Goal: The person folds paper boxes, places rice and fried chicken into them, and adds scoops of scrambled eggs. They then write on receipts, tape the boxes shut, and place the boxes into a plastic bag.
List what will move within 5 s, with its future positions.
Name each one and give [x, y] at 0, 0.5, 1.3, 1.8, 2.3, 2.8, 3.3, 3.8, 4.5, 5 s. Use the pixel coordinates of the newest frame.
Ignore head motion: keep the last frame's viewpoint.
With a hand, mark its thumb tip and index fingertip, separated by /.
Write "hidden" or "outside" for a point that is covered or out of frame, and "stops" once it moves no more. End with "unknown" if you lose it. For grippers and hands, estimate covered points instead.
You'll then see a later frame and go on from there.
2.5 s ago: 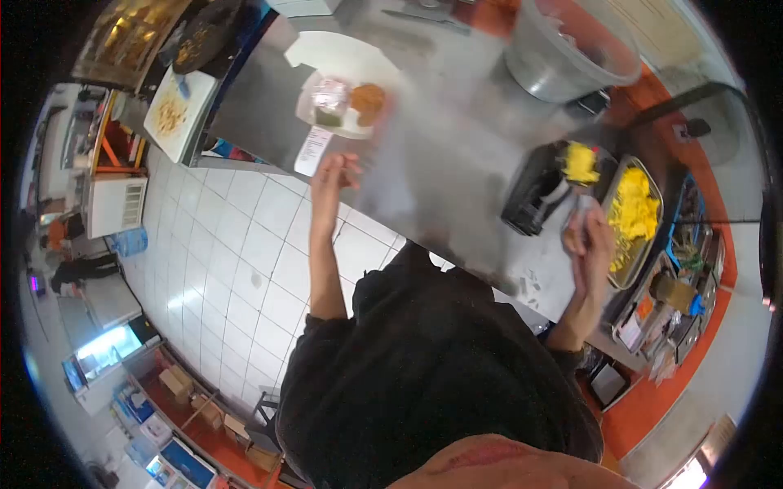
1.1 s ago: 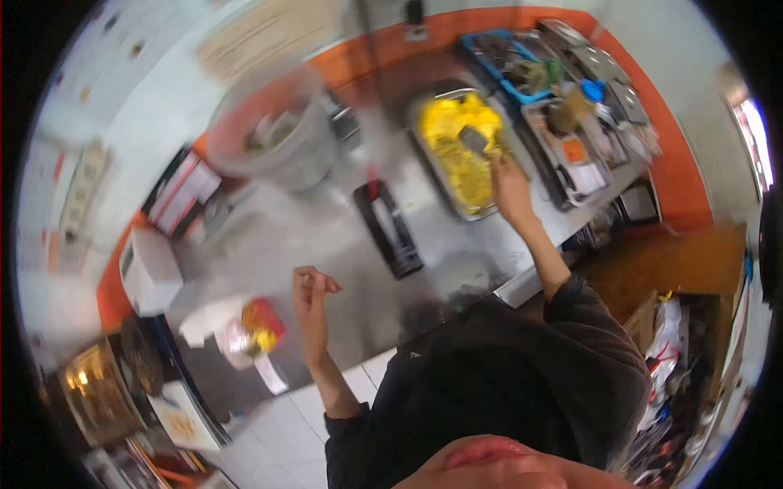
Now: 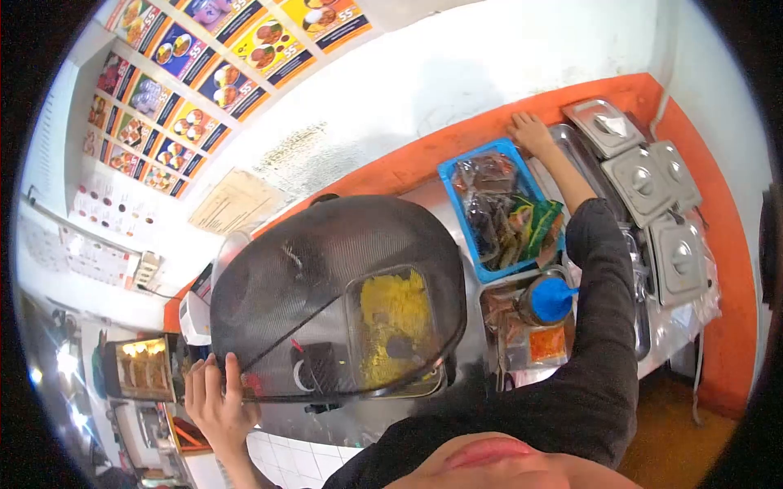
black mesh food cover: [336, 300] [382, 341] [374, 340] stops
packet of brown sauce: hidden [539, 140] [279, 399] [243, 396] stops
left hand: [243, 390]/[219, 351] [368, 431]/[385, 436] [315, 459]/[305, 456] [222, 421]/[221, 418] [221, 385]/[220, 382] [221, 393]/[222, 388] [231, 400]/[229, 396] [233, 396]/[231, 389] [226, 393]/[222, 384] [228, 393]/[225, 383]
right hand: [515, 135]/[510, 127] [541, 145]/[545, 122] [237, 422]/[237, 419] [214, 395]/[210, 391] [216, 317]/[210, 315] [220, 315]/[213, 313] [217, 314]/[214, 313] [221, 314]/[216, 311] [230, 382]/[234, 374] [243, 383]/[249, 375]

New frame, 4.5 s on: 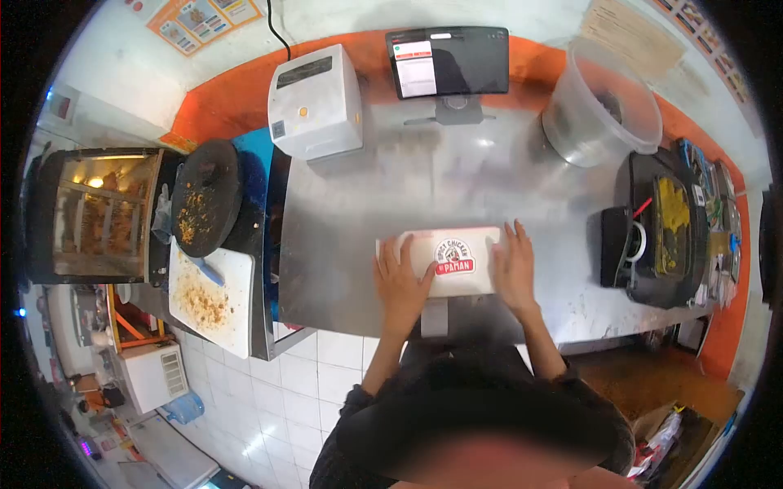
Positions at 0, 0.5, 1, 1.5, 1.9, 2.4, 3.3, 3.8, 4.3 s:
red pen: [641, 208] [641, 208] [645, 203] [603, 245] [448, 331] [459, 325] [461, 326] [463, 327] [463, 334]
left hand: [436, 266]/[414, 243] [415, 265]/[395, 244] [399, 304]/[398, 298] [422, 317]/[419, 304] [422, 320]/[419, 300] [423, 321]/[420, 299] [423, 320]/[419, 299] [422, 320]/[419, 299] [424, 327]/[419, 298]
right hand: [505, 239]/[512, 221] [546, 242]/[558, 229] [634, 203]/[641, 205] [606, 268]/[610, 275] [434, 319]/[439, 316] [439, 320]/[446, 317] [442, 319]/[448, 320] [442, 324]/[449, 323] [442, 329]/[450, 328]

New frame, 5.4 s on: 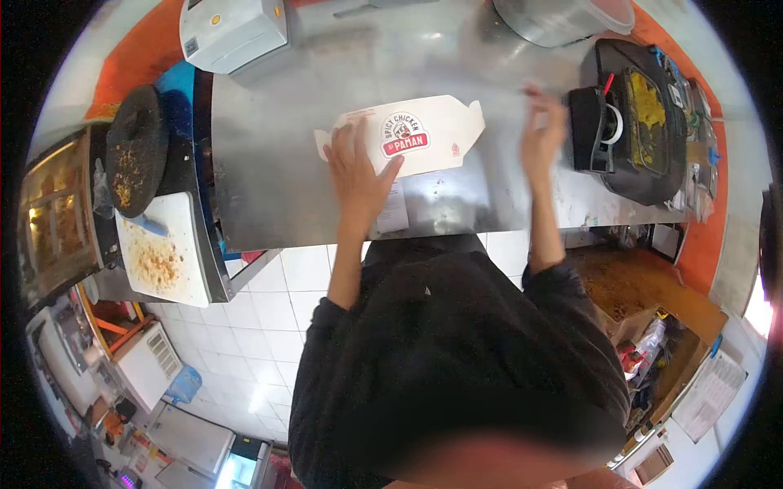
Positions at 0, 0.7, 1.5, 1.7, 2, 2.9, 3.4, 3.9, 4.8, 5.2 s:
white and red paper meal box: [401, 137] [406, 136] [408, 131] [412, 130] [416, 129] [413, 130] [406, 132] [406, 132] [413, 129] [410, 127]
white paper receipt: [393, 209] [393, 209] [393, 209] [393, 209] [393, 209] [393, 209] [393, 209] [393, 209] [401, 129] [400, 125]
left hand: [391, 153]/[373, 128] [340, 123]/[353, 134] [394, 166]/[407, 126] [401, 171]/[418, 130] [406, 170]/[423, 133] [400, 166]/[418, 129] [400, 169]/[417, 132] [370, 183]/[350, 164] [399, 146]/[394, 119] [399, 142]/[395, 116]
right hand: [531, 102]/[532, 93] [458, 108]/[457, 127] [449, 154]/[428, 122] [449, 159]/[430, 130] [623, 174]/[626, 167] [525, 179]/[517, 176] [417, 164]/[421, 149] [593, 149]/[594, 144] [592, 188]/[587, 188] [435, 119]/[436, 76]

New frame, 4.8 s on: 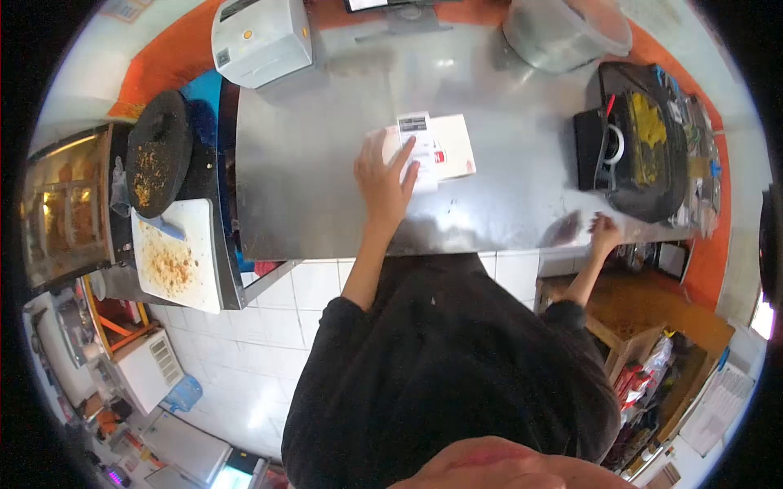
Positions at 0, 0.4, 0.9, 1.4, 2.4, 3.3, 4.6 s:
white and red paper meal box: [428, 149] [425, 148] [513, 194] [554, 219] stops
white paper receipt: [417, 149] [417, 145] [509, 198] [633, 344] hidden hidden hidden
meal box wrapped in plastic: hidden hidden hidden [624, 446] [591, 448] [658, 454] [658, 454]
clear plastic bag: hidden hidden hidden [636, 392] [636, 392] [637, 390] [604, 442]
left hand: [416, 164]/[411, 139] [416, 161]/[412, 137] [504, 207]/[511, 186] [658, 327]/[665, 308] [637, 430]/[636, 432] [640, 421]/[641, 421] [627, 449]/[629, 441]
right hand: [596, 207]/[592, 208] [449, 141]/[450, 100] [533, 280]/[536, 264] [597, 423]/[598, 419] [579, 450]/[590, 447] [643, 416]/[643, 411] [612, 471]/[614, 465]

